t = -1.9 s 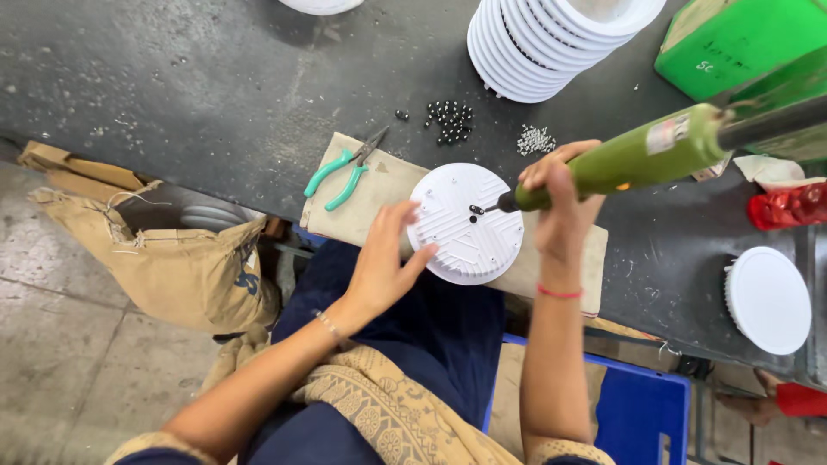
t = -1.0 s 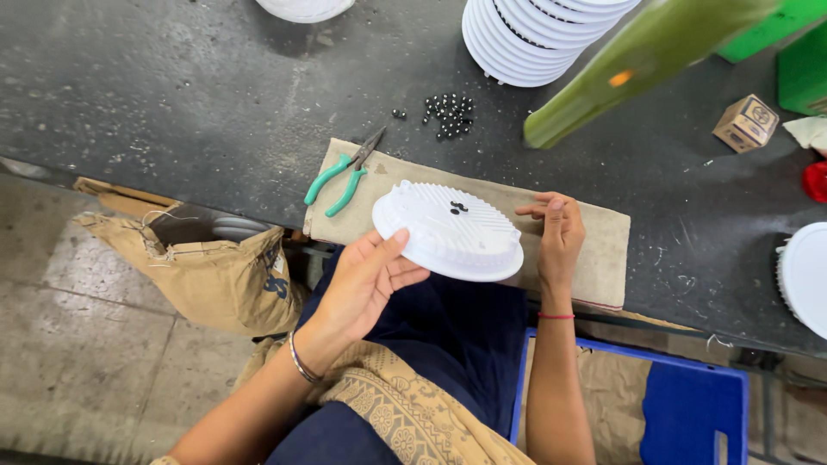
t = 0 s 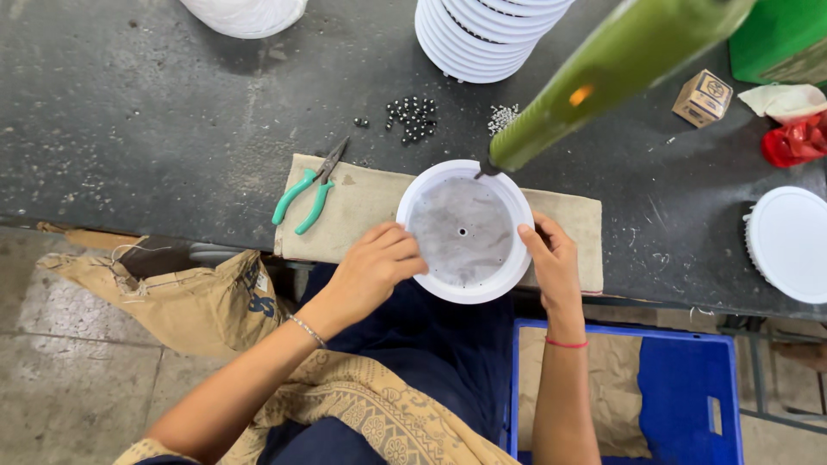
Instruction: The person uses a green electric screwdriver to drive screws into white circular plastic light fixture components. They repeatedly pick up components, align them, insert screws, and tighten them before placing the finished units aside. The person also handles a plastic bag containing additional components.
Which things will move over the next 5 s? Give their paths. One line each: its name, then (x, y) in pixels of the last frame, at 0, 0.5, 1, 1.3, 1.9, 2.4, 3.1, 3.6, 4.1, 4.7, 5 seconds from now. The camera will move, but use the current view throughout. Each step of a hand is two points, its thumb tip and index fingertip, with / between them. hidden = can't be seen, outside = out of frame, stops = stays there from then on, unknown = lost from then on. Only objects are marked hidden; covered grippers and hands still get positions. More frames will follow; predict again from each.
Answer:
clear plastic bag of white discs: (244, 14) (244, 14) outside (185, 26) (201, 108) (204, 107) (185, 98) (199, 94) (217, 107) (218, 99) (245, 73)
left hand: (405, 272)/(420, 269) (359, 162)/(380, 144) outside (255, 72)/(250, 70) (242, 107)/(228, 80) (231, 117)/(222, 115) (212, 91)/(204, 88) (112, 37)/(102, 32) (43, 60)/outside (113, 76)/(128, 53) (184, 110)/(158, 90)
right hand: (523, 228)/(520, 213) (554, 205)/(547, 203) (557, 208)/(551, 207) (573, 213)/(567, 210) (386, 213)/(382, 202) (247, 117)/(241, 95) (234, 91)/(237, 86) (266, 92)/(266, 90) (321, 95)/(323, 96) (297, 115)/(289, 120) (327, 40)/(313, 53)

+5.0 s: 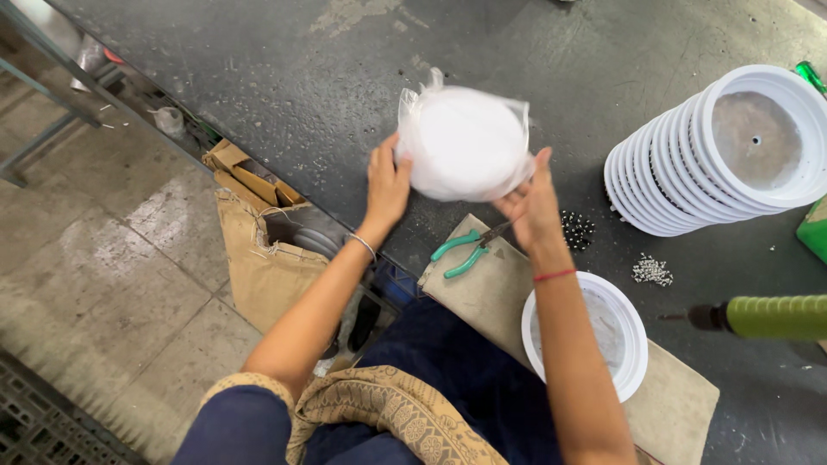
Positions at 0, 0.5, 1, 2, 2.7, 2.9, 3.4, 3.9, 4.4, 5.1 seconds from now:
white diffuser disc: hidden (489, 118) (474, 133) (519, 322) (551, 359) (557, 365) (572, 377) (575, 372) (586, 338) (584, 338)
left hand: (410, 149)/(399, 127) (426, 173)/(407, 128) (401, 187)/(406, 165) (494, 314)/(513, 304) (550, 346)/(574, 323) (515, 335)/(535, 311) (519, 344)/(532, 328) (527, 344)/(537, 320) (536, 324)/(541, 295) (526, 319)/(530, 279)
right hand: (550, 152)/(519, 150) (515, 145)/(518, 130) (462, 184)/(470, 180) (519, 393)/(532, 377) (579, 396)/(586, 380) (589, 411)/(599, 392) (610, 433)/(623, 409) (635, 405)/(634, 393) (640, 374)/(646, 362) (658, 392)/(659, 382)

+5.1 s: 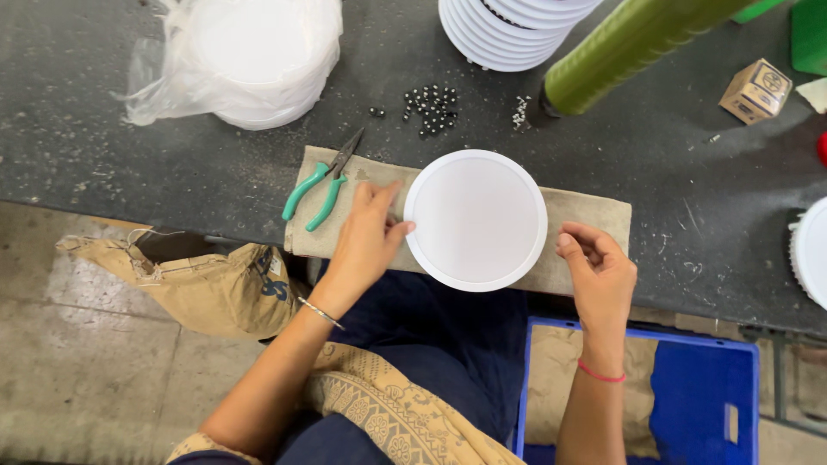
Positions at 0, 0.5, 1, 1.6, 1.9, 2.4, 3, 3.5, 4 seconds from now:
white round light housing: (476, 220) (473, 221) (395, 257) (421, 237) (449, 248) (438, 267) (430, 270) stops
white diffuser disc: (476, 220) (473, 221) (394, 257) (419, 246) hidden hidden hidden hidden hidden
left hand: (412, 229)/(400, 184) (446, 161)/(437, 160) (369, 230)/(343, 197) (379, 250)/(374, 219) (423, 262)/(451, 243) (422, 292)/(437, 279) (419, 298)/(428, 284) (416, 300)/(425, 285) (412, 302)/(421, 288)
right hand: (565, 238)/(566, 226) (528, 283)/(525, 260) (477, 310)/(483, 264) (466, 266)/(508, 212) (471, 264)/(480, 228) (462, 290)/(466, 261) (456, 292)/(459, 264) (452, 295)/(456, 266) (449, 296)/(454, 267)

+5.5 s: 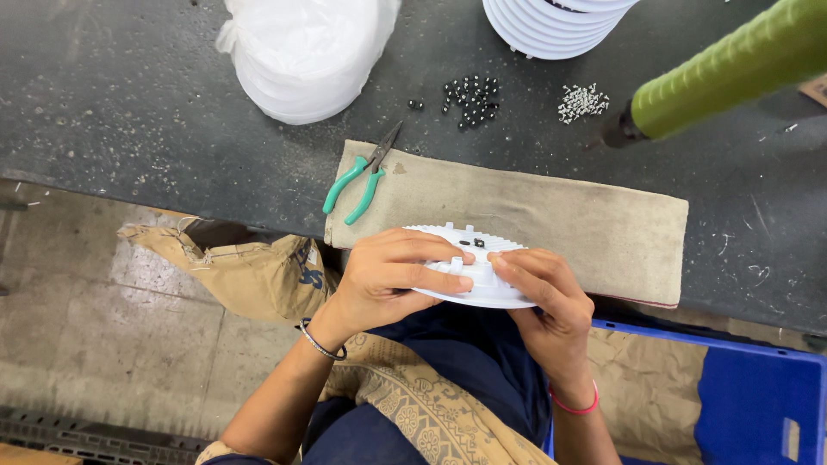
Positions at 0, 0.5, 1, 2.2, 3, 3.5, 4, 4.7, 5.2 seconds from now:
white round light housing: (468, 266) (468, 264) (470, 226) (502, 251) (493, 254) (494, 258) (498, 258) stops
left hand: (448, 296)/(464, 284) (447, 295)/(462, 283) (439, 243)/(450, 219) (479, 273)/(502, 262) (471, 276)/(490, 266) (467, 279)/(492, 269) (473, 277)/(486, 247) (470, 269)/(475, 230) (477, 266)/(482, 228)
right hand: (496, 289)/(500, 262) (495, 289)/(499, 260) (490, 256)/(546, 204) (603, 212)/(618, 191) (563, 123)/(575, 119) (572, 130)/(573, 129) (579, 258)/(573, 245) (522, 283)/(507, 268) (564, 241)/(560, 206)

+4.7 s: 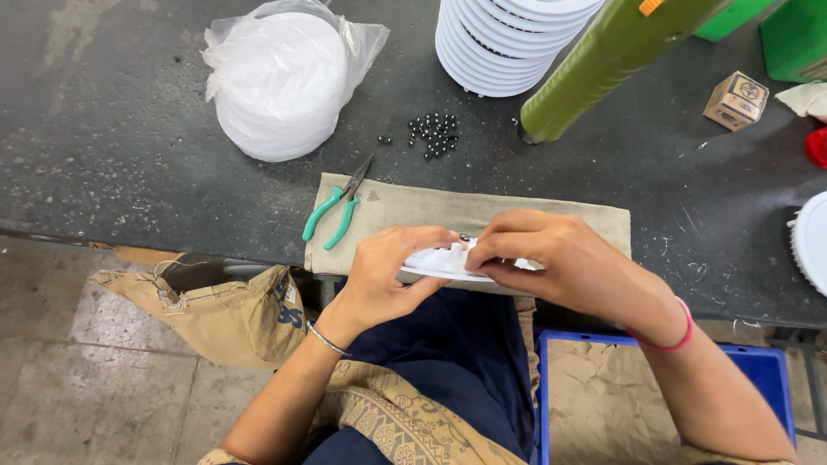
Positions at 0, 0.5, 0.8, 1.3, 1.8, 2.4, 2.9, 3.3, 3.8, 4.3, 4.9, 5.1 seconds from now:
green electric screwdriver: (601, 65) (601, 65) (662, 50) (687, 241) (677, 224) (681, 224) (681, 213) (719, 183) (678, 113) stops
white round light housing: (468, 260) (467, 256) (467, 255) (469, 251) (464, 251) (466, 253) (467, 247) (460, 255) (440, 232) (460, 237) (450, 280) (456, 279)
white diffuser disc: hidden hidden hidden hidden hidden hidden hidden hidden (441, 244) (459, 245) hidden hidden
left hand: (445, 276)/(445, 238) (450, 271)/(451, 235) (451, 274)/(461, 248) (452, 271)/(464, 245) (454, 270)/(464, 246) (454, 270)/(464, 249) (461, 264)/(464, 224) (450, 270)/(458, 231) (411, 245)/(404, 210) (412, 245)/(370, 188) (436, 298)/(461, 277) (440, 301)/(466, 280)
right hand: (491, 279)/(476, 267) (519, 235)/(512, 205) (572, 78)/(610, 48) (640, 223)/(611, 239) (605, 209)/(588, 232) (605, 208)/(591, 234) (568, 194)/(574, 225) (610, 171)/(613, 204) (556, 248)/(588, 191) (494, 268)/(512, 238) (490, 297)/(479, 268) (502, 322)/(503, 271)

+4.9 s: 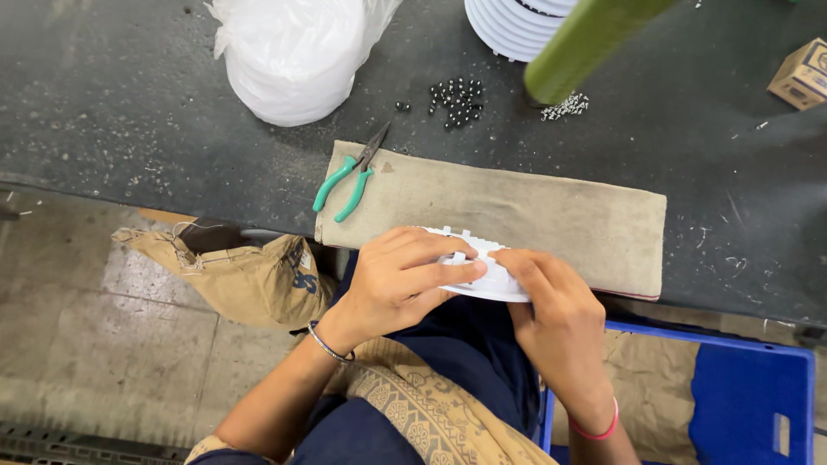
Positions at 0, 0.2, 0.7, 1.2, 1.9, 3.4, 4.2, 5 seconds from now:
green electric screwdriver: (588, 41) (588, 41) (588, 41) (588, 41) (588, 41) (588, 41) (588, 41) (764, 179)
white round light housing: (467, 265) (472, 266) (494, 254) (491, 249) (483, 266) (471, 278) (475, 277) (482, 268)
left hand: (450, 283)/(478, 264) (454, 287)/(483, 268) (471, 267)/(491, 243) (472, 263)/(484, 238) (461, 282)/(479, 256) (463, 295)/(471, 259) (469, 292)/(474, 247) (471, 281)/(483, 250)
right hand: (508, 284)/(498, 254) (519, 312)/(525, 259) (600, 115)/(603, 105) (597, 103)/(598, 94) (614, 209)/(613, 196) (508, 307)/(490, 291) (524, 292)/(504, 269) (772, 124)/(726, 164)

